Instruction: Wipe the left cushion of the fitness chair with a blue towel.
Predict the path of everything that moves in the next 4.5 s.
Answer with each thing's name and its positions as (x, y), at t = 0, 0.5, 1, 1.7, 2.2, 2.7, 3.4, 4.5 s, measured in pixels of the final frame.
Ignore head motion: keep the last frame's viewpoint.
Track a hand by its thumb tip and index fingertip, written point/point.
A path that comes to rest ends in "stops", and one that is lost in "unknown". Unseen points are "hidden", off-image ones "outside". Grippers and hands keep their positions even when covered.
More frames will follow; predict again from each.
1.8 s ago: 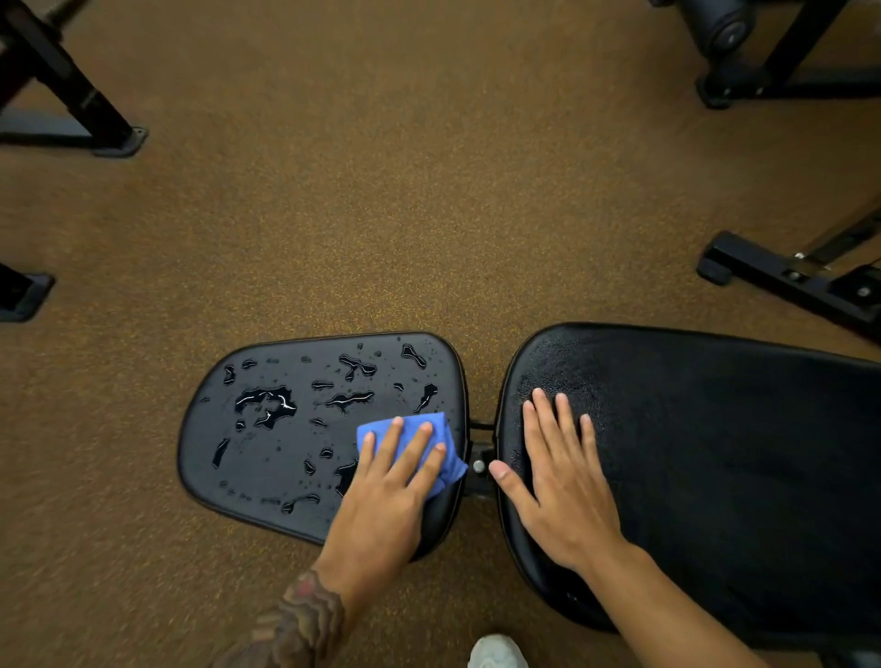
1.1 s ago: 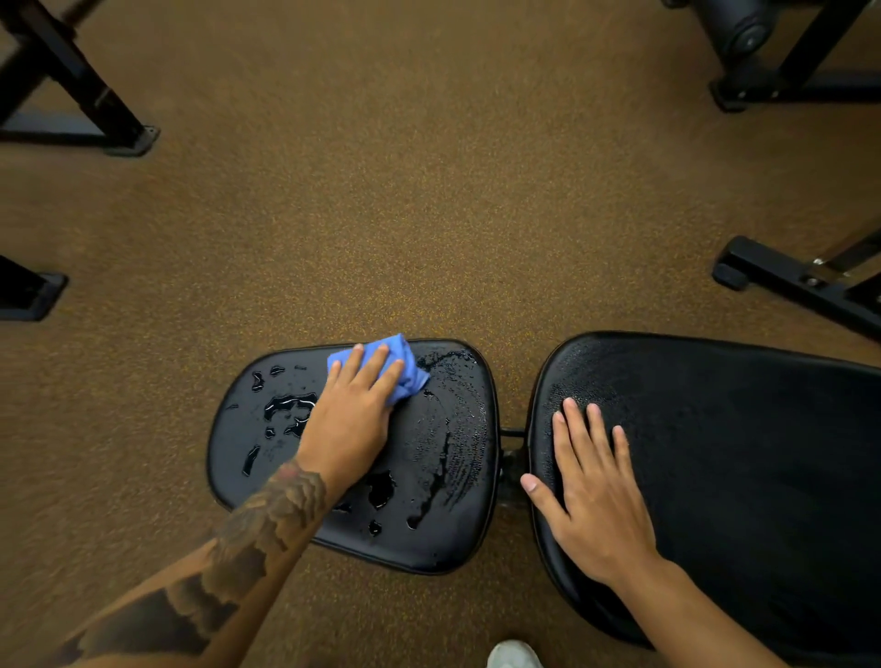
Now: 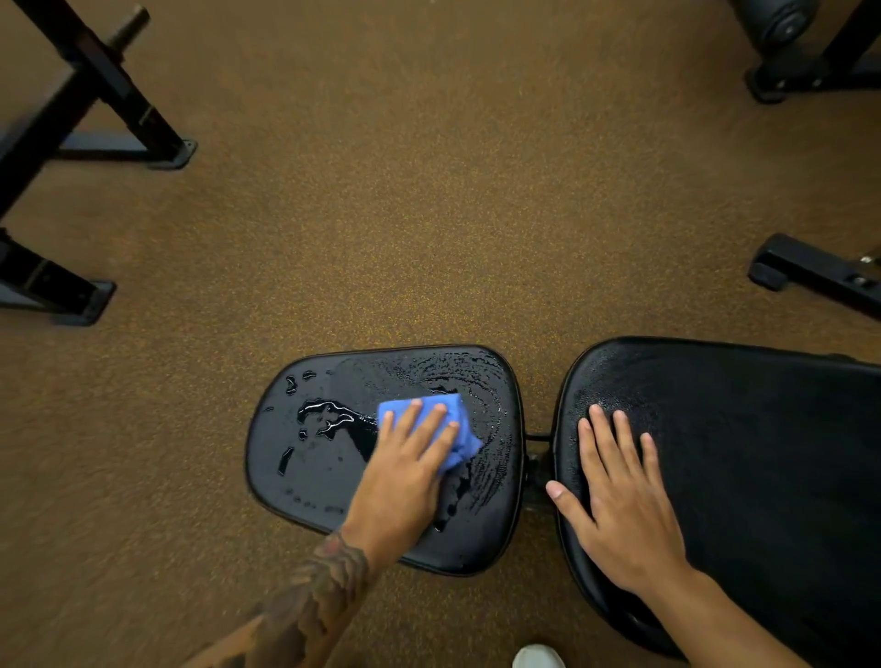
blue towel: (428, 431) (391, 386) (460, 408) (459, 434) (413, 477) (330, 404) (307, 381) (352, 443)
left hand: (434, 464)/(449, 427) (396, 417)/(407, 382) (455, 432)/(475, 401) (457, 462)/(478, 427) (414, 510)/(437, 472) (336, 433)/(347, 401) (315, 411)/(322, 380) (359, 473)/(375, 436)

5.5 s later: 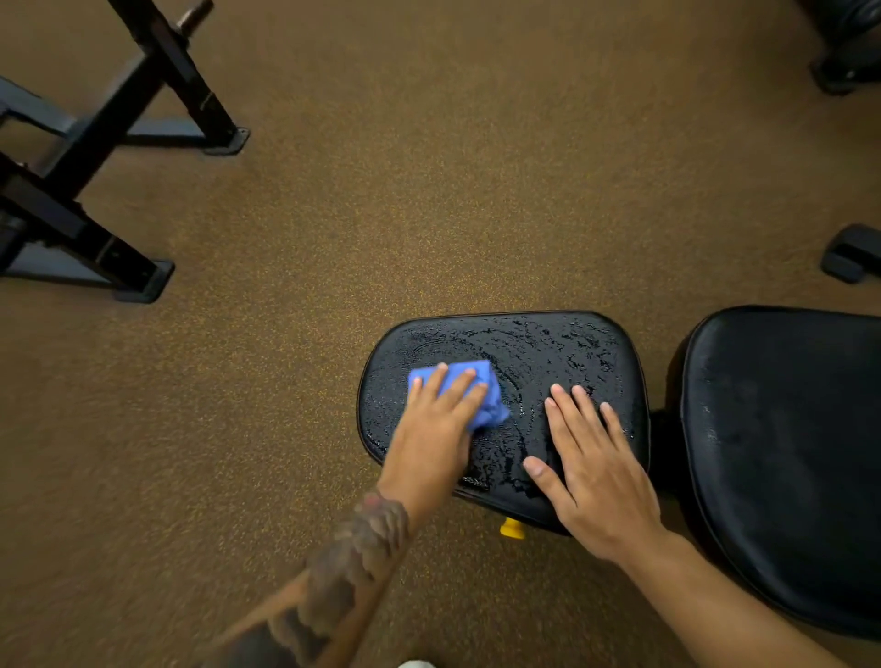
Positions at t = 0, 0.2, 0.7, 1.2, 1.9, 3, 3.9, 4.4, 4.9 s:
blue towel: (457, 394) (385, 384) (469, 410) (444, 419) (406, 349) (523, 408) (562, 364) (468, 337) (477, 317)
left hand: (462, 423)/(472, 384) (393, 414)/(397, 378) (487, 428)/(492, 397) (443, 463)/(458, 397) (388, 402)/(409, 349) (412, 408)/(395, 360) stops
right hand: (530, 456)/(550, 401) (529, 456)/(550, 400) (532, 454)/(550, 401) (528, 453)/(549, 401) (530, 451)/(553, 398) (496, 448)/(488, 409) (556, 402)/(540, 364) (457, 369)/(445, 343) (462, 340)/(453, 321)

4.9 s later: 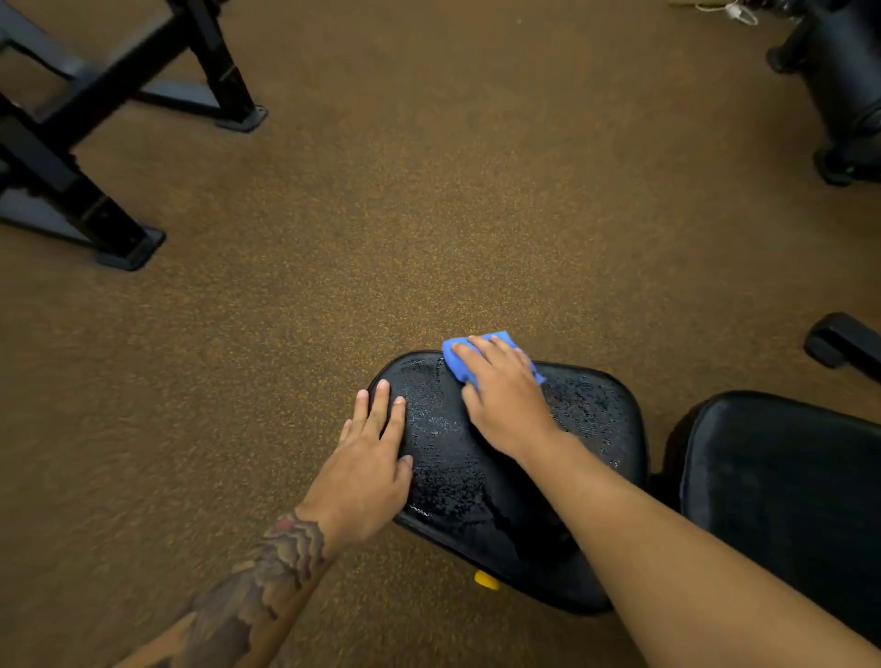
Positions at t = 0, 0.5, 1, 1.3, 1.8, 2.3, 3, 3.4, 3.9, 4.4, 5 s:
blue towel: (490, 362) (491, 389) (489, 460) (458, 388) (451, 401) (444, 496) (532, 552) (473, 517) (509, 494) (597, 534) (615, 491)
left hand: (408, 449)/(399, 389) (401, 451)/(390, 391) (390, 454)/(385, 394) (374, 439)/(380, 392) (344, 425)/(360, 397) (350, 427)/(374, 405) (378, 515)/(385, 416) (377, 513)/(386, 420) (375, 513)/(386, 420) (405, 454)/(368, 378) (421, 461)/(377, 376)
right hand: (472, 385)/(462, 360) (472, 420)/(465, 384) (480, 503)/(462, 457) (430, 412)/(426, 366) (430, 431)/(426, 388) (427, 545)/(415, 482) (509, 603)/(501, 528) (442, 563)/(439, 497) (479, 528)/(479, 469) (575, 569)/(565, 508) (590, 512)/(594, 461)

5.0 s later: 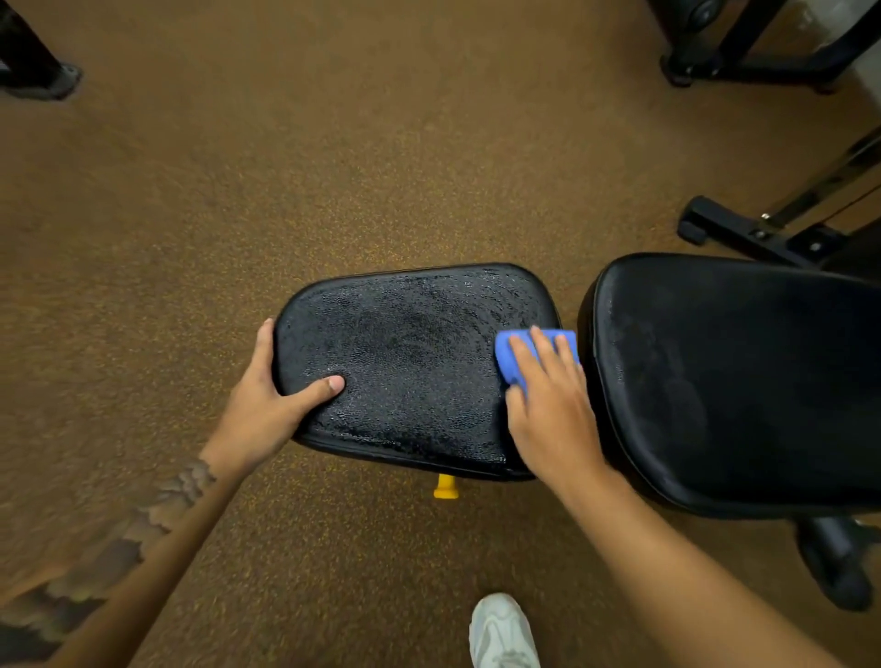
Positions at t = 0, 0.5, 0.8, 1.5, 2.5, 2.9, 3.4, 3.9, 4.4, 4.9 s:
blue towel: (537, 362) (527, 442) (507, 380) (535, 304) (381, 328) (338, 290) (336, 416) (520, 421) (498, 336) (446, 371)
left hand: (343, 382)/(277, 313) (343, 382)/(276, 311) (341, 382)/(273, 315) (343, 380)/(274, 314) (309, 381)/(277, 322) (270, 372)/(279, 316) (273, 366)/(278, 329) (293, 385)/(274, 327) (296, 380)/(278, 323) (300, 377)/(273, 331)
right hand: (518, 386)/(515, 343) (520, 492)/(496, 433) (481, 411)/(473, 367) (524, 324)/(524, 290) (385, 367)/(350, 340) (321, 327)/(306, 297) (329, 473)/(297, 434) (520, 459)/(490, 418) (484, 364)/(466, 331) (423, 400)/(418, 358)

